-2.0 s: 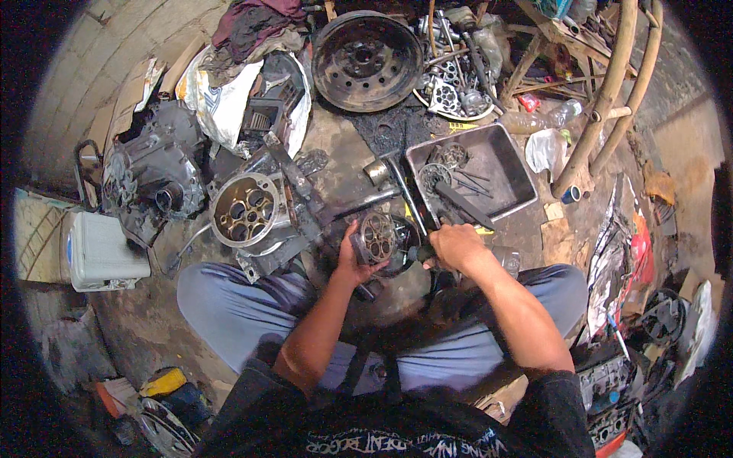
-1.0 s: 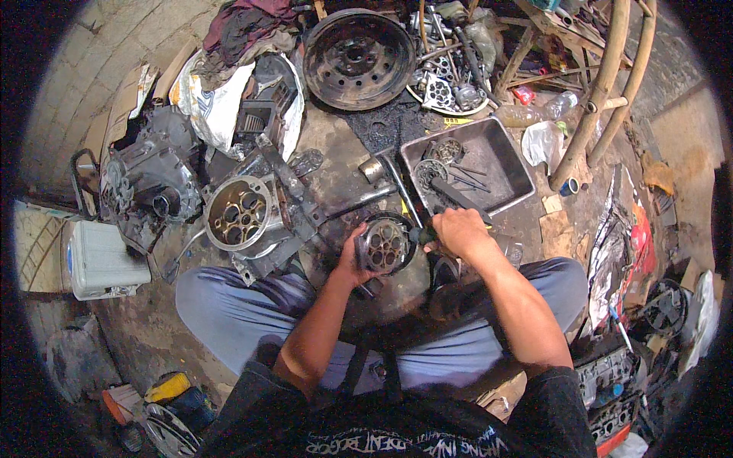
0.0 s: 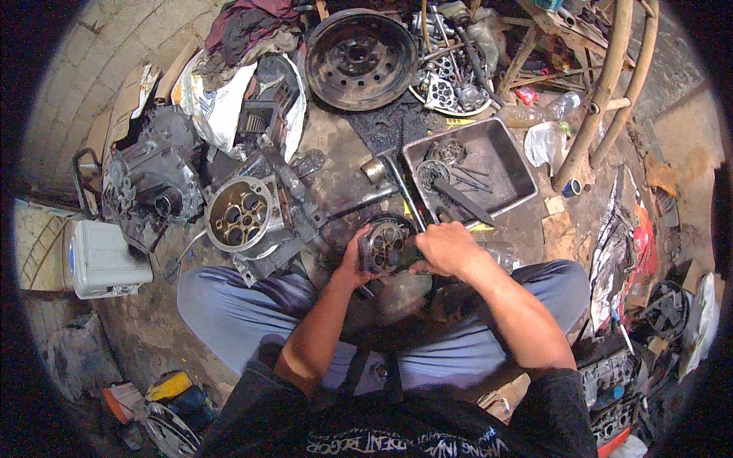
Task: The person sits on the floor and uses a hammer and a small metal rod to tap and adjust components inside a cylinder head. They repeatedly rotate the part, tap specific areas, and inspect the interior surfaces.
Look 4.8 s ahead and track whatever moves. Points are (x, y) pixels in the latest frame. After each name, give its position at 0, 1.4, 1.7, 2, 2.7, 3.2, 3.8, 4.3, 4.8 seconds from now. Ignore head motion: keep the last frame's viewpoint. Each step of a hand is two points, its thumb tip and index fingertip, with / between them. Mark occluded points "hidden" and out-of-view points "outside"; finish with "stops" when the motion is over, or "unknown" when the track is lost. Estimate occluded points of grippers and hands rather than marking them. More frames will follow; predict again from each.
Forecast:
small round aluminium cylinder block with five bores: (387, 247) (382, 244) (381, 243) (382, 242) (382, 244) (382, 244) (378, 240) (374, 240) (360, 241)
dark plastic squeeze bottle: (424, 251) (444, 249) (445, 250) (446, 244) (445, 235) (445, 237) (446, 221) (531, 211) (498, 237)
left hand: (367, 224)/(393, 231) (361, 223)/(387, 227) (359, 222)/(386, 226) (359, 222)/(386, 226) (359, 223)/(385, 227) (361, 223)/(387, 227) (358, 221)/(384, 226) (357, 219)/(378, 226) (347, 219)/(359, 230)
right hand: (417, 272)/(429, 250) (432, 275)/(439, 246) (432, 273)/(440, 247) (439, 251)/(443, 235) (445, 232)/(445, 229) (435, 248)/(444, 230) (440, 238)/(447, 211) (534, 193)/(560, 183) (508, 229)/(529, 223)

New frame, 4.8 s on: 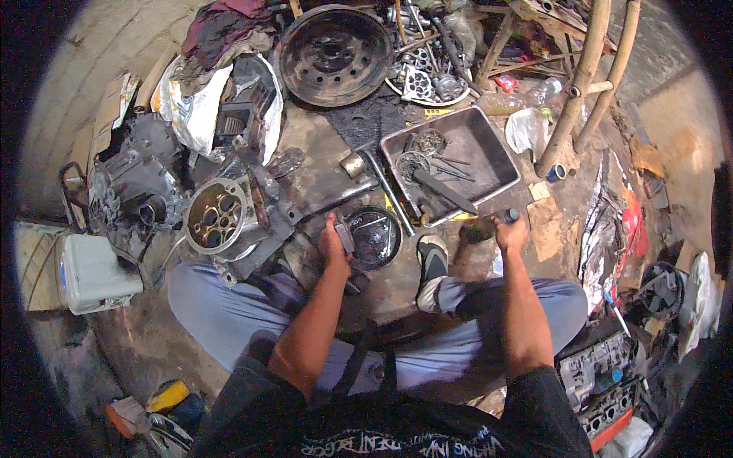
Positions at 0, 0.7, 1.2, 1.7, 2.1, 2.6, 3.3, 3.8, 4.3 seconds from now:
small round aluminium cylinder block with five bores: (345, 236) (348, 238) (348, 238) (340, 244) (340, 249) (347, 258) (344, 248) (337, 243) (332, 238)
small thin metal rod: hidden (371, 221) (371, 221) (371, 221) (371, 221) hidden hidden (386, 227) (417, 185)
left hand: (331, 214)/(343, 225) (332, 215)/(347, 222) (333, 216)/(347, 221) (324, 225)/(338, 227) (315, 247)/(328, 245) (322, 269)/(338, 267) (323, 240)/(340, 240) (317, 227)/(337, 230) (310, 224)/(331, 221)
right hand: (494, 218)/(515, 211) (488, 219)/(498, 219) (489, 199)/(501, 193) (405, 230)/(406, 221) (384, 242)/(379, 235) (377, 234)/(379, 229) (383, 232)/(384, 228) (396, 236)/(401, 223) (424, 181)/(425, 174)

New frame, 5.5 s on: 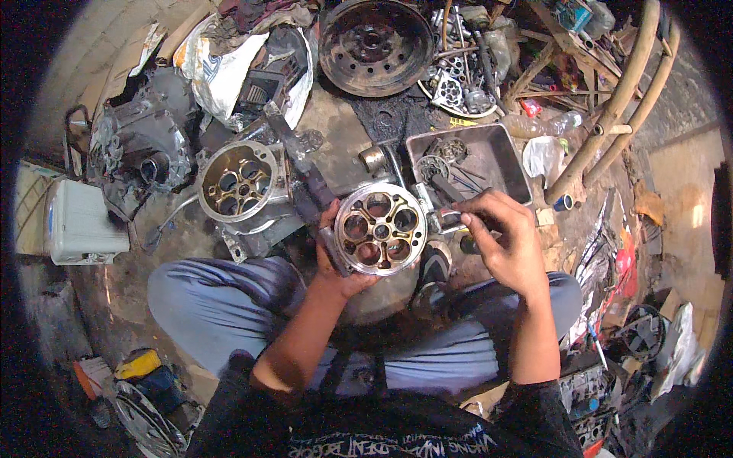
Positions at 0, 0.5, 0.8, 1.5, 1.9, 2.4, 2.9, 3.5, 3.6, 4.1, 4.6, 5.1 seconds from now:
small round aluminium cylinder block with five bores: (380, 229) (375, 222) (373, 223) (377, 229) (376, 229) (370, 224) (359, 262) (383, 251) (389, 247) (453, 188) (433, 203) (408, 194)
large aluminium housing with brown-stained bores: (243, 183) (243, 183) (243, 183) (243, 183) (243, 183) (243, 183) (243, 183) (243, 183) (243, 183) (243, 183) (243, 183) (191, 133)
small thin metal rod: (449, 214) (440, 216) (438, 217) (436, 216) (439, 220) (444, 193) (400, 240) hidden hidden hidden hidden hidden
left hand: (331, 199)/(386, 192) (322, 199)/(379, 182) (311, 201)/(367, 184) (320, 195)/(375, 189) (322, 195)/(374, 187) (330, 196)/(365, 199) (342, 239)/(366, 246) (363, 226)/(388, 239) (369, 219)/(398, 235) (339, 243)/(331, 193) (263, 228)/(265, 135) (205, 139)/(162, 96)
right hand: (469, 221)/(471, 211) (459, 233)/(465, 221) (456, 229)/(462, 223) (451, 226)/(456, 219) (450, 232)/(454, 223) (454, 200)/(457, 192) (407, 248)/(408, 240) (391, 236)/(398, 236) (400, 239)/(407, 229) (476, 191)/(469, 196) (454, 200)/(454, 202) (426, 189)/(426, 193)

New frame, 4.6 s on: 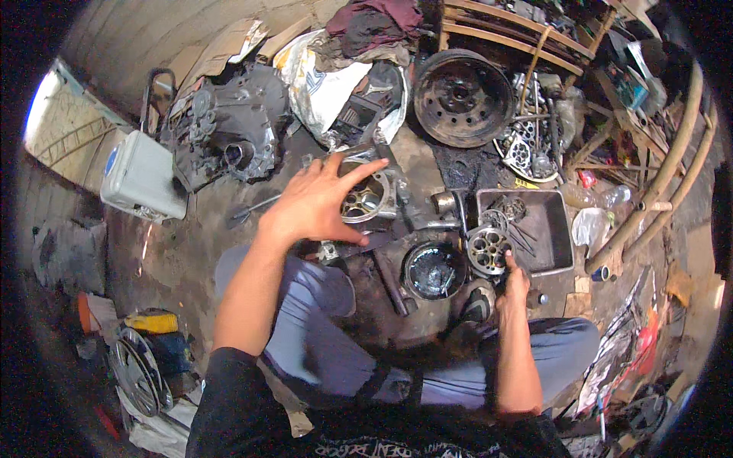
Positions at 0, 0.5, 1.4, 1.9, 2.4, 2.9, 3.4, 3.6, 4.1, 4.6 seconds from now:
small round aluminium cylinder block with five bores: (489, 251) (470, 239) (486, 213) (446, 194) (345, 183) (312, 171) (309, 172) (309, 173) (382, 199) (381, 223)
large aluminium housing with brown-stained bores: (364, 192) (315, 136) (355, 155) (346, 154) stops
small thin metal rod: hidden hidden hidden hidden hidden hidden hidden hidden (468, 203) (444, 221)
left hand: (354, 236)/(377, 159) (327, 146)/(290, 95) (370, 183)/(348, 128) (372, 185)/(359, 141) (294, 146)/(306, 140) (268, 141)/(276, 132) (266, 139)/(273, 132) (267, 141)/(274, 133) (346, 163)/(348, 153) (349, 196)/(348, 186)
right hand: (508, 251)/(506, 254) (486, 237)/(485, 241) (509, 214)/(509, 211) (475, 189)/(478, 181) (380, 168)/(384, 171) (393, 217)/(391, 201) (393, 228)/(395, 197) (398, 235)/(399, 201) (474, 201)/(473, 194) (455, 218)/(452, 220)

